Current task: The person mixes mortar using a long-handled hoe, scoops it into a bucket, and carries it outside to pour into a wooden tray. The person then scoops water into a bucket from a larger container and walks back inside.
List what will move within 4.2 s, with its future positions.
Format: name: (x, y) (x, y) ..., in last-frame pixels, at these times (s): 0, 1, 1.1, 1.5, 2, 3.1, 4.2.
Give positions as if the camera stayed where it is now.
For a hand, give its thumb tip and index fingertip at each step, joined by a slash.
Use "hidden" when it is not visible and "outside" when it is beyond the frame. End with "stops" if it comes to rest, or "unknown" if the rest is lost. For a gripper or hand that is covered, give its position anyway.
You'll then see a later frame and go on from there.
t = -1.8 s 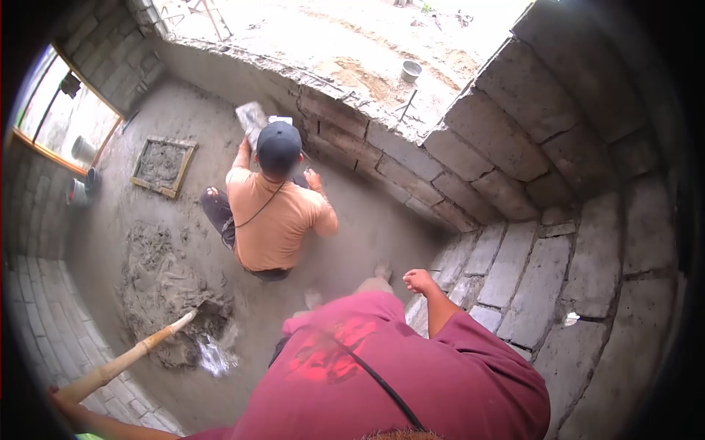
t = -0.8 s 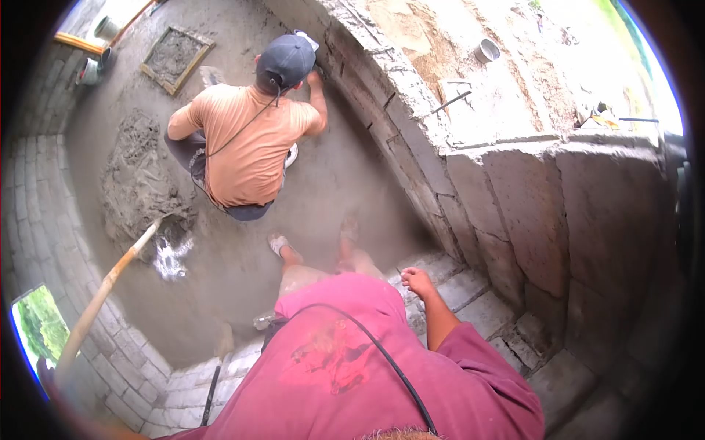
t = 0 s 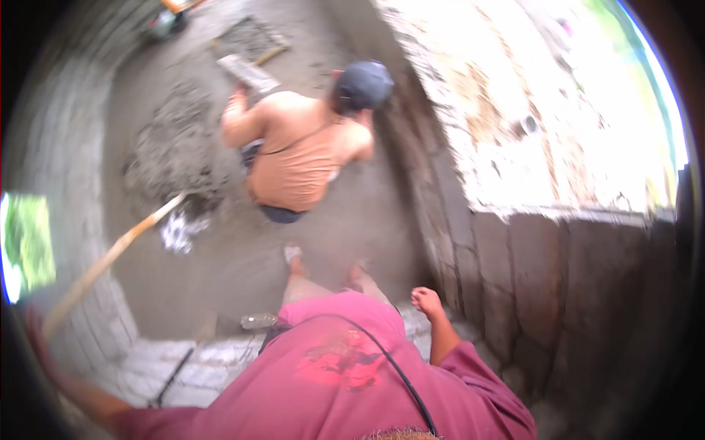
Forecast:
long bamboo-handled shovel: (119, 246) (59, 349) (52, 338) (33, 296) (26, 281) (50, 187) (75, 83)
left hand: (36, 306)/(39, 304) (60, 368)/(57, 362) (53, 360)/(51, 354) (33, 321)/(33, 319) (27, 287)/(27, 287) (28, 184)/(27, 183) (63, 64)/(64, 64)
right hand: (413, 293)/(412, 292) (239, 270)/(242, 268) (231, 260)/(235, 258) (149, 228)/(154, 229) (111, 230)/(116, 239) (79, 180)/(80, 180) (92, 102)/(92, 102)

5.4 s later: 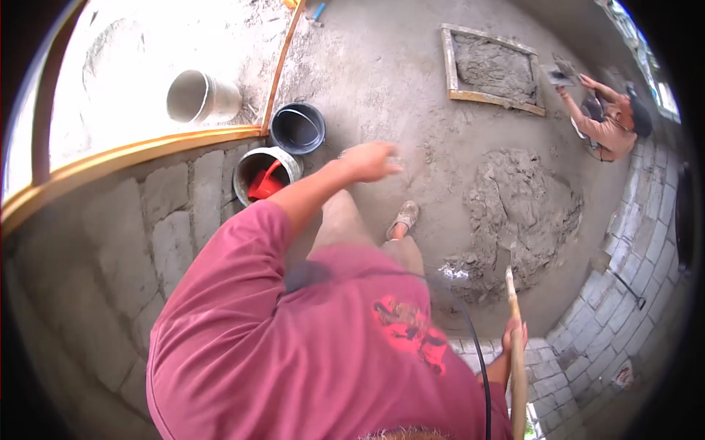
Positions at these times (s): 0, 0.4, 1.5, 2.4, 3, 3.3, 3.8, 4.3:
long bamboo-handled shovel: (517, 335) (501, 305) (505, 320) (491, 258) (421, 290) (394, 258) (383, 230) (378, 257)
dark plastic bucket with wire handle: (297, 129) (299, 130) (428, 138) stops
left hand: (398, 174)/(392, 158) (314, 121)/(318, 111) (434, 136)/(436, 125) (552, 346)/(569, 333) (294, 311)/(295, 302) (248, 304)/(250, 292) (265, 289)/(263, 278) (279, 315)/(276, 308)
right hand: (526, 319)/(519, 312) (509, 319)/(499, 311) (503, 345)/(496, 340) (520, 266)/(516, 265) (458, 271)/(455, 272) (425, 238)/(425, 238) (391, 217)/(391, 219) (393, 239)/(393, 241)

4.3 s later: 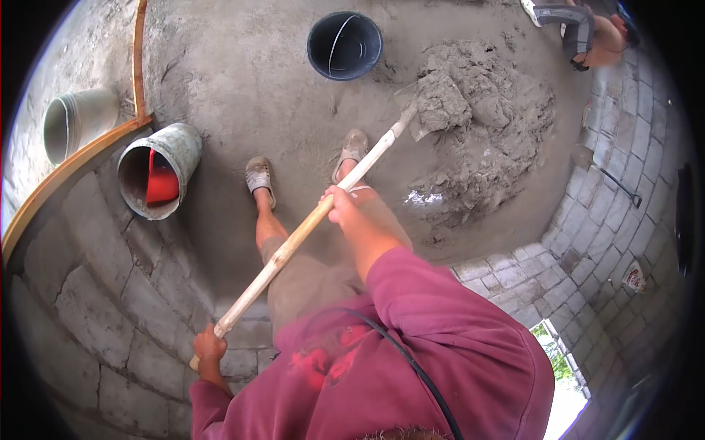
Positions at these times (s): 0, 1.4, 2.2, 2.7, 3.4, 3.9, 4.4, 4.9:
long bamboo-handled shovel: (311, 222) (256, 286) (336, 201) (289, 253) (216, 304) (234, 313) (268, 312) (271, 323)
left hand: (220, 339)/(213, 332) (176, 403)/(171, 397) (206, 301)/(201, 292) (184, 369)/(179, 360) (185, 433)/(185, 425) outside/(195, 432) outside/(227, 437) outside
right hand: (326, 190)/(327, 191) (282, 224)/(287, 218) (358, 175)/(359, 176) (300, 226)/(305, 225) (238, 246)/(266, 237) (246, 260)/(269, 250) (281, 251)/(307, 235) (285, 228)/(307, 214)

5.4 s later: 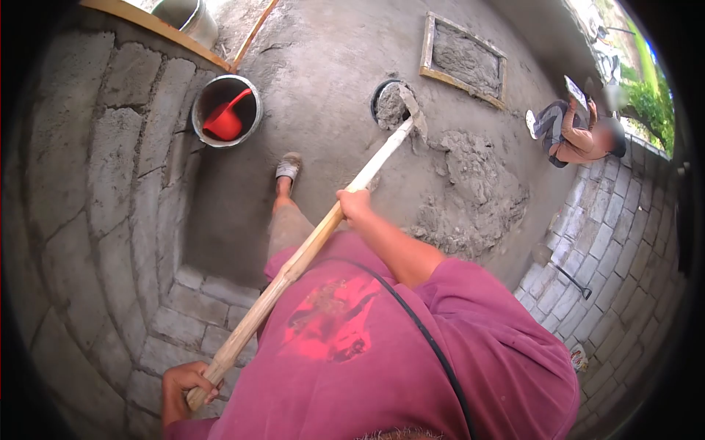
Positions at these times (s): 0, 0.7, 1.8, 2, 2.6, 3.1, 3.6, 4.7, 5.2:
long bamboo-handled shovel: (325, 229) (291, 249) (289, 252) (299, 243) (330, 247) (317, 251) (380, 273) (384, 377) (383, 352)
left hand: (215, 394)/(219, 389) (154, 425)/(154, 414) (161, 410)/(161, 401) (170, 398)/(171, 391) (166, 381)/(158, 356) (138, 357)/(131, 334) (132, 312)/(139, 306) (406, 312)/(411, 306) (226, 217)/(223, 206)
right hand: (341, 195)/(349, 195) (296, 234)/(300, 240) (308, 230)/(311, 233) (317, 218)/(320, 220) (353, 209)/(353, 208) (354, 206)/(352, 205) (396, 227)/(392, 225) (376, 405)/(379, 402) (368, 327)/(359, 322)

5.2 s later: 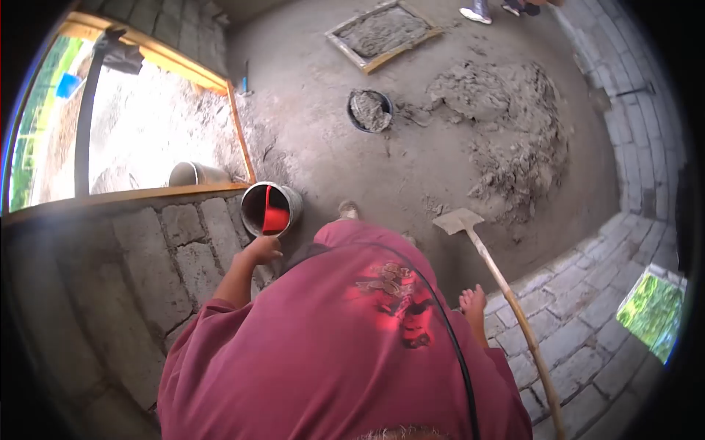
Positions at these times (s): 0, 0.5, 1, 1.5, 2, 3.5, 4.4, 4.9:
dark plastic bucket with wire handle: (370, 111) (370, 111) (370, 110) (369, 111) (352, 102) (281, 74) (196, 109) (149, 115)
left hand: (280, 257)/(277, 253) (227, 216)/(224, 216) (233, 199)/(229, 209) (233, 196)/(232, 205) (215, 178)/(216, 185) (207, 125)/(202, 128) (174, 134)/(175, 139) (148, 186)/(151, 189)
right hand: (479, 284)/(472, 288) (389, 127)/(392, 130) (351, 109)/(358, 108) (351, 105)/(352, 106) (343, 90)/(344, 88) (260, 67)/(259, 65) (171, 107)/(169, 105) (130, 112)/(129, 110)

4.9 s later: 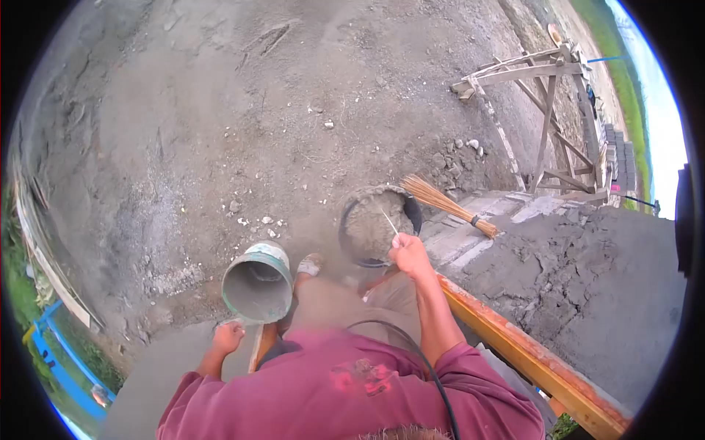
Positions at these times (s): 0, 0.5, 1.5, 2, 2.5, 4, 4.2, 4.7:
dark plastic bucket with wire handle: (379, 224) (438, 160) (500, 54) (513, 23) hidden (568, 92) (573, 105) (584, 146)
left hand: (242, 332)/(239, 328) (172, 245)/(171, 247) outside outside outside (609, 89)/(607, 86) (615, 113)/(614, 110) (618, 146)/(617, 143)
right hand: (394, 251)/(400, 252) (444, 166)/(445, 168) (506, 61)/(509, 60) (516, 25)/(518, 24) (524, 16)/(522, 15) (567, 83)/(565, 82) (573, 97)/(572, 96) (585, 141)/(586, 140)

